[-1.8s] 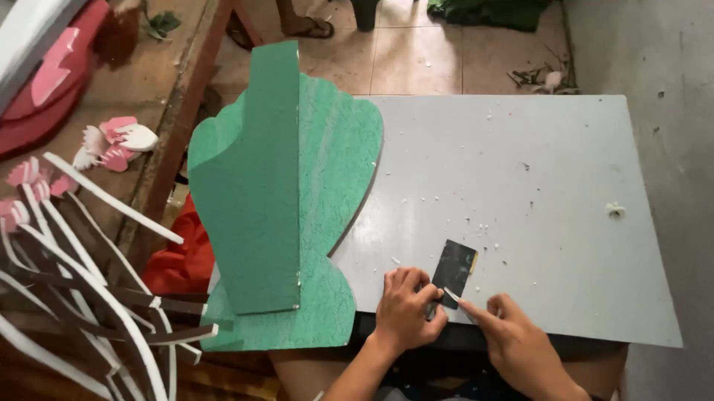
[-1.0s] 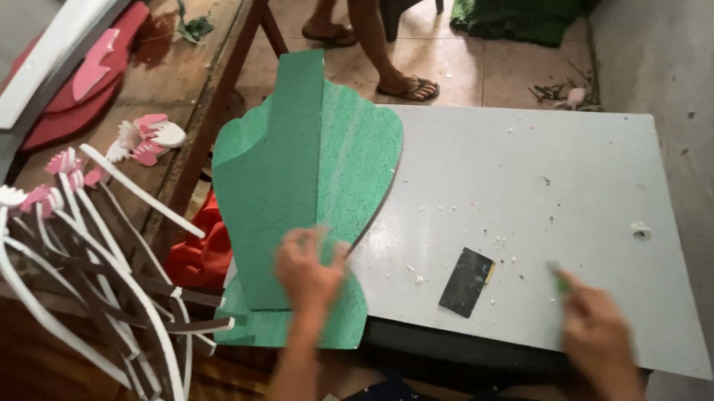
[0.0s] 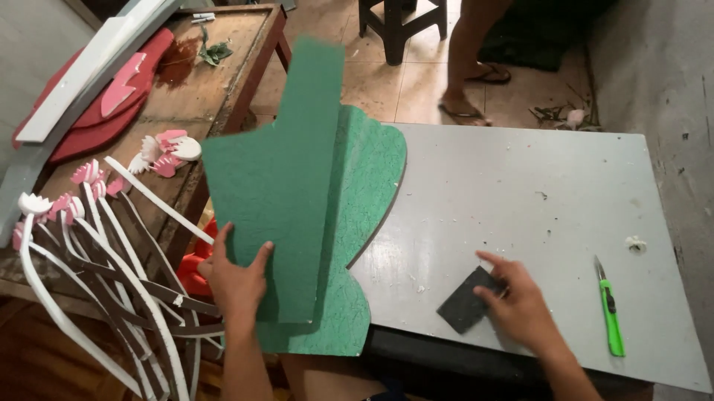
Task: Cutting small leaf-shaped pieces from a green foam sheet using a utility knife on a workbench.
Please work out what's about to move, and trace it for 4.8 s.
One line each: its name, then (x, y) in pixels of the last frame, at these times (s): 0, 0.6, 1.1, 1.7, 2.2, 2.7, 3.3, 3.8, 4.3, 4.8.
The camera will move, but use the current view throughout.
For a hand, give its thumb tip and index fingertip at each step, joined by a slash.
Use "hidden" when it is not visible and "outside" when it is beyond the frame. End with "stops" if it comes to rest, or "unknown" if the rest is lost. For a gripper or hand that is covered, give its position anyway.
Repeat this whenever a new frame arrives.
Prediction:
green utility knife: (609, 311) (609, 311) (616, 313) (655, 322) (627, 280) (633, 291) (626, 288) stops
large dark green foam sheet: (277, 206) (351, 197) (394, 255) (370, 250) (376, 245) stops
left hand: (269, 241)/(229, 225) (276, 246)/(240, 219) (330, 228)/(305, 222) (336, 210)/(313, 183) (478, 313)/(481, 233) (472, 317)/(479, 236) (468, 321)/(475, 241) (465, 318)/(480, 242) (466, 316)/(482, 243) (473, 322)/(478, 244)
right hand: (479, 291)/(479, 253) (465, 260)/(466, 243) (593, 319)/(621, 306) (644, 333)/(649, 323) (620, 298)/(598, 294) (627, 306)/(608, 307) (621, 304)/(604, 303) stops

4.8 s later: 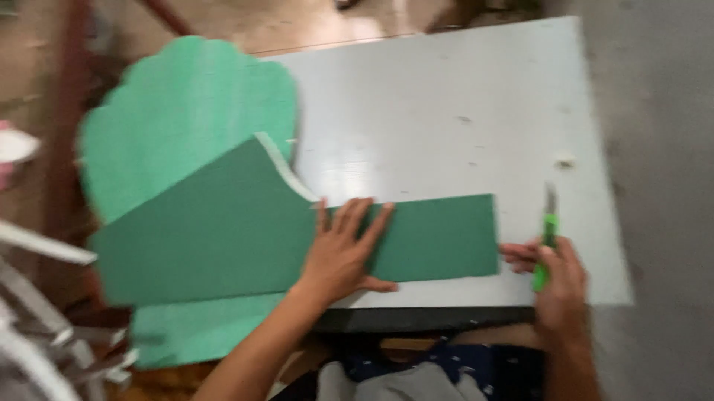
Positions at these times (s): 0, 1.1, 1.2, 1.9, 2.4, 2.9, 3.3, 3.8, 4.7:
green utility knife: (549, 235) (580, 221) (580, 222) (561, 228) (562, 227) (562, 231) (556, 229) (534, 228) (516, 234)
large dark green foam sheet: (268, 234) (268, 234) (268, 234) (268, 234) (268, 234) (268, 234) (268, 234) (268, 234) (267, 213)
left hand: (397, 291)/(389, 206) (408, 282)/(396, 191) (411, 283)/(399, 193) (409, 286)/(398, 195) (409, 287)/(400, 196) (374, 294)/(353, 205) (381, 295)/(365, 201) (413, 276)/(405, 192) (429, 274)/(415, 199)
right hand: (544, 250)/(528, 249) (567, 222)/(555, 231) (569, 227)/(556, 237) (558, 248)/(540, 252) (555, 236)/(540, 244) (559, 243)/(540, 246) (553, 241)/(532, 242) (533, 244)/(511, 243) (513, 256)/(521, 230)

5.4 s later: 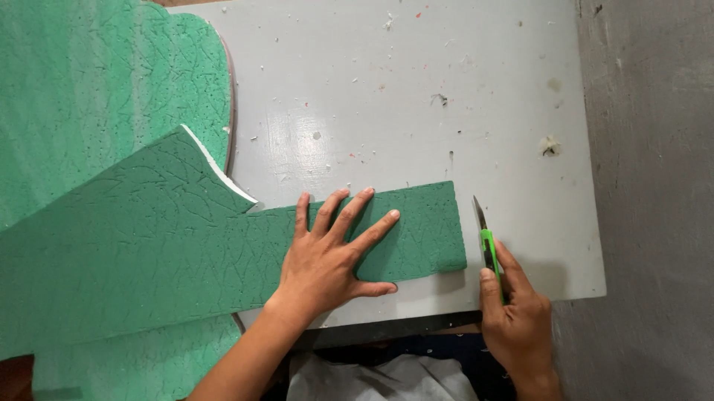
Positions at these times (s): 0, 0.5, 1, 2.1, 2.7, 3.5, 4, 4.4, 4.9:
green utility knife: (489, 247) (496, 241) (472, 241) (434, 227) (446, 238) (448, 240) (453, 251) stops
large dark green foam sheet: (184, 251) (187, 248) (185, 251) (168, 267) (150, 274) (140, 285) stops
left hand: (394, 291)/(395, 215) (395, 290)/(394, 214) (395, 289)/(393, 214) (400, 261)/(382, 179) (407, 256)/(390, 196) (404, 259)/(395, 203) (403, 258)/(398, 203) stops
right hand: (486, 276)/(495, 240) (494, 270)/(504, 234) (471, 268)/(479, 225) (438, 254)/(433, 215) (456, 273)/(448, 228) (458, 277)/(454, 233) (464, 292)/(459, 248) stops

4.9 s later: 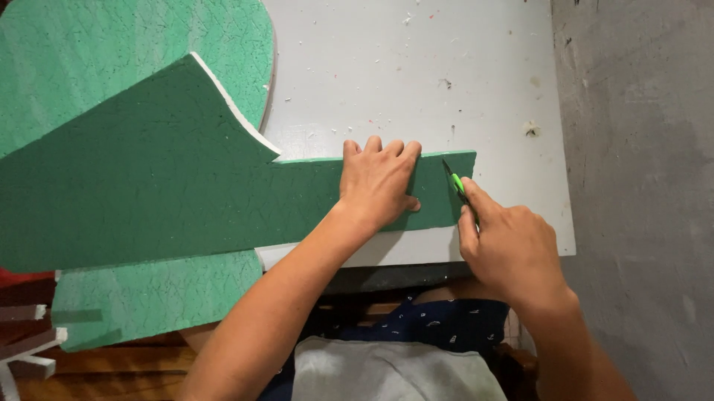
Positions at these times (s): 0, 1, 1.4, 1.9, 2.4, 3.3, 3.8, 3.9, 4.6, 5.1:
green utility knife: (460, 187) (457, 194) (453, 193) (458, 201) (454, 201) (456, 205) (456, 208) (455, 207) (452, 212) (453, 218)
right hand: (468, 215)/(461, 188) (467, 220)/(461, 195) (465, 216)/(454, 192) (469, 227)/(460, 203) (463, 224)/(450, 198) (467, 225)/(452, 202) (468, 231)/(453, 208) (467, 229)/(453, 208) (466, 231)/(448, 210) (467, 237)/(450, 219)

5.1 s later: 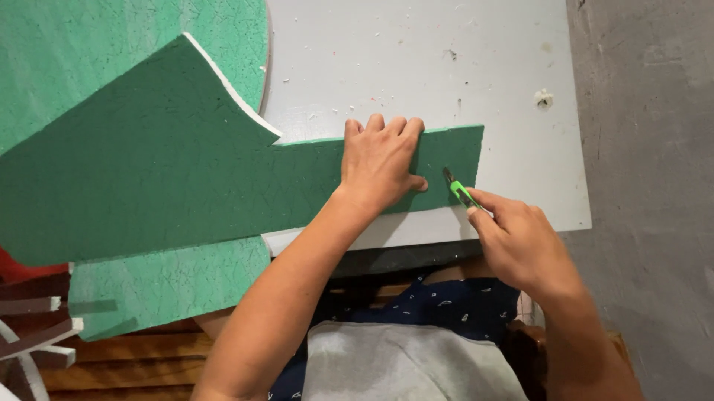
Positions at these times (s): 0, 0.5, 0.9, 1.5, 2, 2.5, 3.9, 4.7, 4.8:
green utility knife: (462, 195) (458, 199) (453, 196) (451, 200) (448, 201) (448, 206) (447, 220) (465, 248) (482, 259)
left hand: (419, 189)/(414, 135) (419, 189)/(416, 136) (420, 190)/(415, 135) (419, 190)/(414, 134) (417, 189)/(413, 134) (418, 190)/(414, 134) (418, 188)/(411, 132) (424, 185)/(405, 132) (419, 180)/(401, 123)
right hand: (478, 214)/(459, 196) (474, 222)/(456, 199) (463, 216)/(452, 196) (467, 229)/(458, 201) (459, 229)/(454, 205) (459, 232)/(455, 202) (453, 247)/(446, 212) (474, 279)/(469, 238) (490, 286)/(483, 246)

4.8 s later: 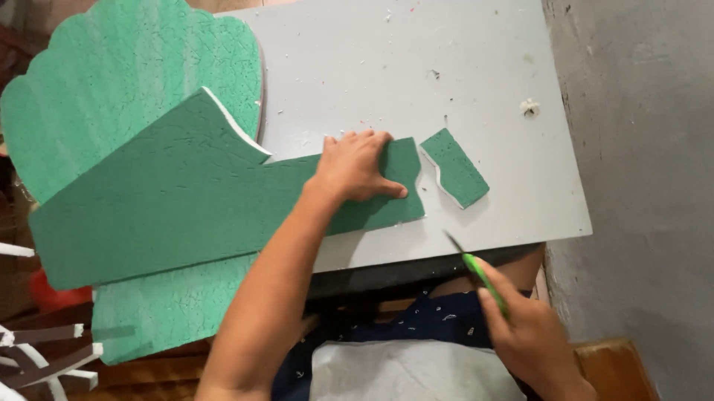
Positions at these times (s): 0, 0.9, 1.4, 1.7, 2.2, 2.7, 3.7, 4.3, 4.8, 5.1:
green utility knife: (476, 270) (498, 189) (447, 228) (444, 233) (413, 227) (394, 231) (423, 201) (393, 196) (385, 199) (384, 198)
large dark green foam sheet: (199, 200) (180, 175) stops
small dark green foam piece: (455, 168) (455, 180) (399, 230) (384, 234) (380, 229) (379, 231) (378, 194) stops
left hand: (408, 196)/(389, 143) (401, 225)/(387, 177) (392, 241)/(379, 221) (379, 245)/(374, 227) (377, 239)/(375, 225) (377, 239)/(370, 212) (376, 204)/(367, 185) stops
right hand: (485, 297)/(477, 257) (471, 205)/(483, 197) (433, 246)/(430, 244) (442, 240)/(430, 230) (413, 252)/(411, 206) (397, 254)/(393, 211) (430, 201)/(416, 221) (393, 220)/(392, 182) (385, 221)/(379, 182) (384, 221)/(377, 182)

